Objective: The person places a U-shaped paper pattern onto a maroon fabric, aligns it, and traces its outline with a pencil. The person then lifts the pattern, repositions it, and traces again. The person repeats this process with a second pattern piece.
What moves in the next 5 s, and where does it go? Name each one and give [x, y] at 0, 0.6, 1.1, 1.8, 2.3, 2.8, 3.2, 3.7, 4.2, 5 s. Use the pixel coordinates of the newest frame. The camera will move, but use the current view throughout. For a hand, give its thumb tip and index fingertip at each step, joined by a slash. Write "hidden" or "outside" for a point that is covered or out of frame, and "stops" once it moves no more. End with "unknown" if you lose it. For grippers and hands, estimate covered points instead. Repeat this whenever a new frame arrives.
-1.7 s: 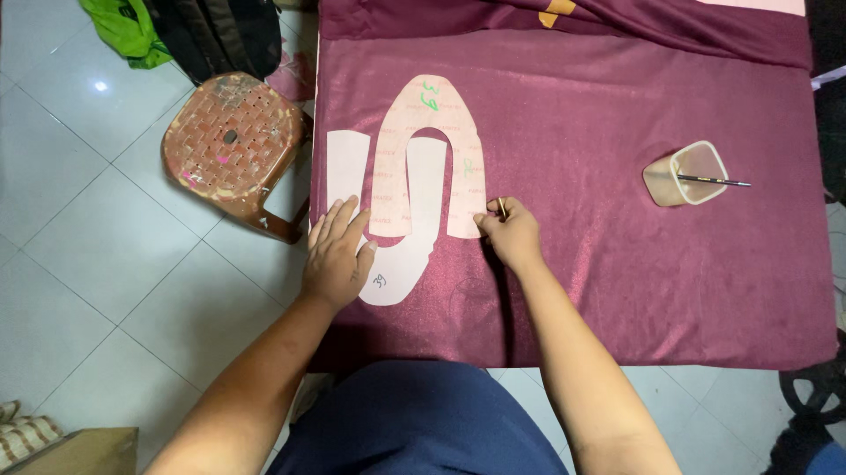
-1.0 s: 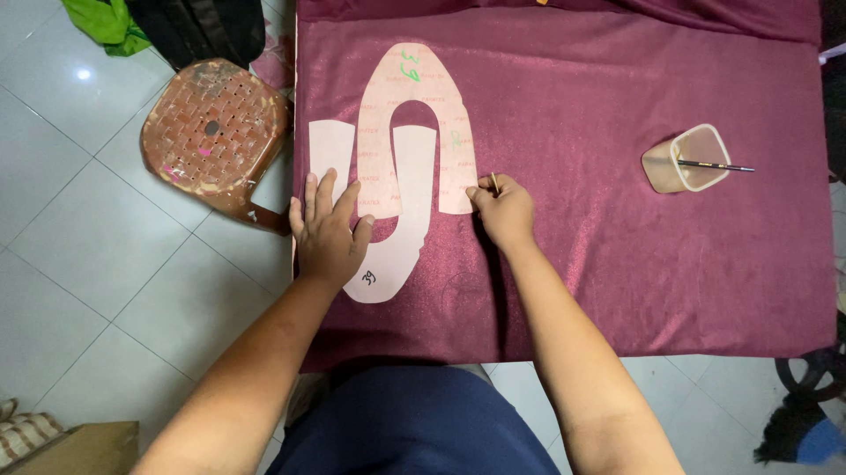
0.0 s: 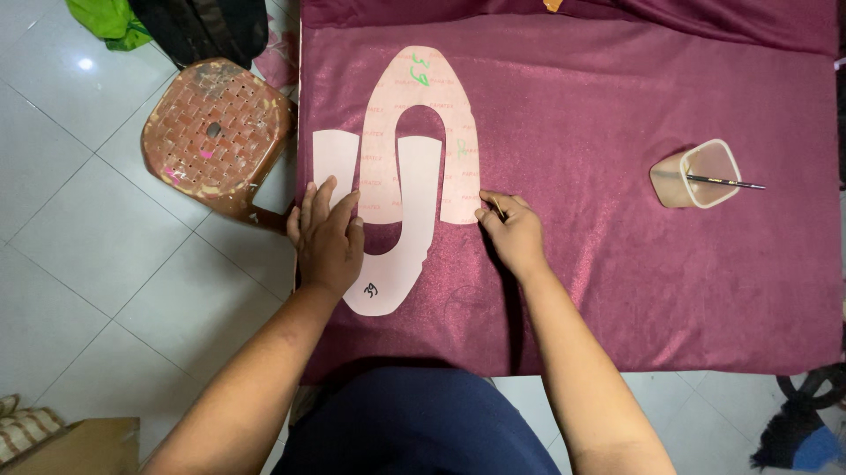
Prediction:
white U-shaped pattern with black 39: [386, 272] [387, 270] [384, 271] [385, 268] [383, 267] [382, 254] [383, 249] [384, 250] [383, 248] [388, 245]
short pencil: [497, 207] [497, 208] [492, 208] [522, 265] [473, 269] [450, 267] [453, 263] [494, 234] [498, 237] [495, 202]
left hand: [357, 222]/[356, 195] [358, 221]/[354, 199] [361, 222]/[354, 199] [371, 237]/[355, 196] [379, 312]/[354, 253] [379, 297]/[351, 240] [383, 292]/[361, 236] [382, 274]/[356, 215] [390, 284]/[352, 218] [380, 252]/[361, 203]
right hand: [479, 212]/[484, 193] [480, 213]/[482, 193] [483, 211]/[481, 194] [510, 264]/[513, 254] [464, 275]/[469, 259] [438, 277]/[441, 252] [440, 274]/[443, 252] [482, 240]/[488, 224] [482, 241]/[491, 224] [477, 207]/[492, 183]

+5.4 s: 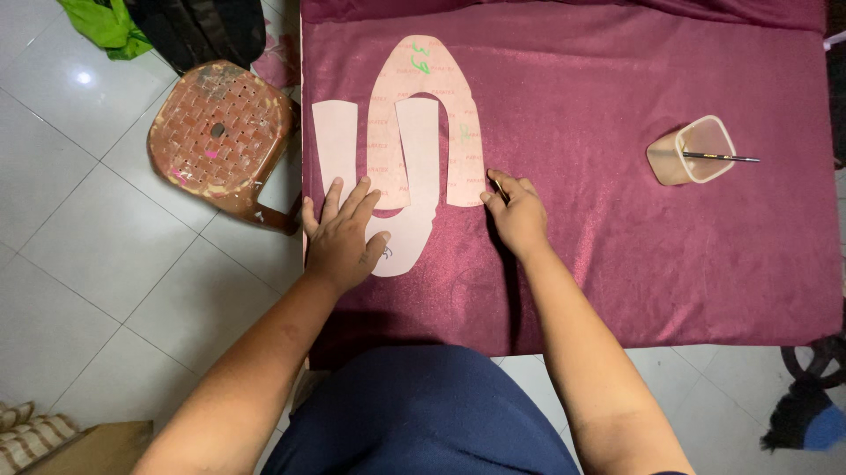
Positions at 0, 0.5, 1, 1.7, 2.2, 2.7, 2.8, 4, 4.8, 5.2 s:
short pencil: [500, 189] [502, 190] [497, 194] [449, 230] [451, 229] [449, 228] [449, 227] [448, 229] [492, 183] [491, 184]
left hand: [385, 237]/[374, 194] [395, 244]/[350, 189] [376, 235]/[348, 192] [345, 242]/[331, 209] [344, 243]/[341, 212] [346, 245]/[335, 212] [351, 246]/[338, 212] [364, 254]/[340, 212] [365, 256]/[349, 214] [364, 256]/[348, 214]
right hand: [482, 194]/[490, 169] [484, 194]/[491, 170] [479, 200]/[486, 180] [442, 240]/[441, 217] [443, 241]/[442, 216] [432, 256]/[442, 210] [432, 256]/[442, 209] [435, 258]/[441, 214] [477, 195]/[484, 162] [476, 198]/[483, 164]

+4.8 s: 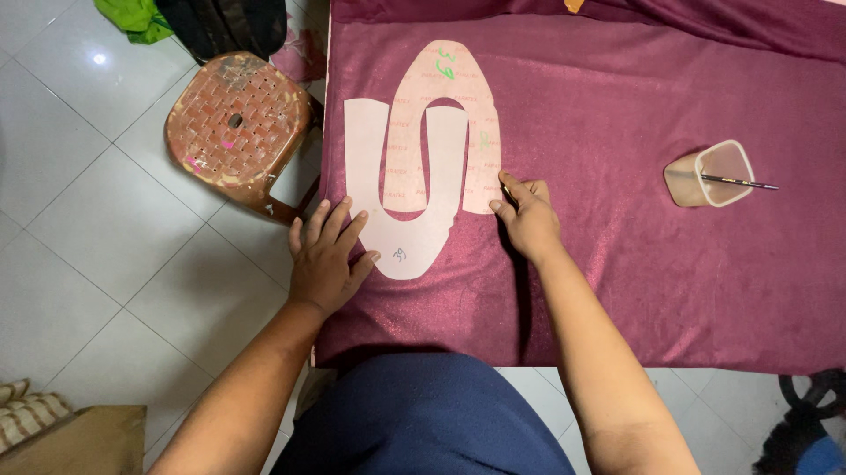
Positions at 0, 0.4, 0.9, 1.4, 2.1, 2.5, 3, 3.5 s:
left hand: [377, 257]/[364, 215] [376, 257]/[362, 214] [376, 256]/[368, 214] [380, 254]/[378, 202] [379, 255]/[380, 198] [380, 256]/[385, 195] stops

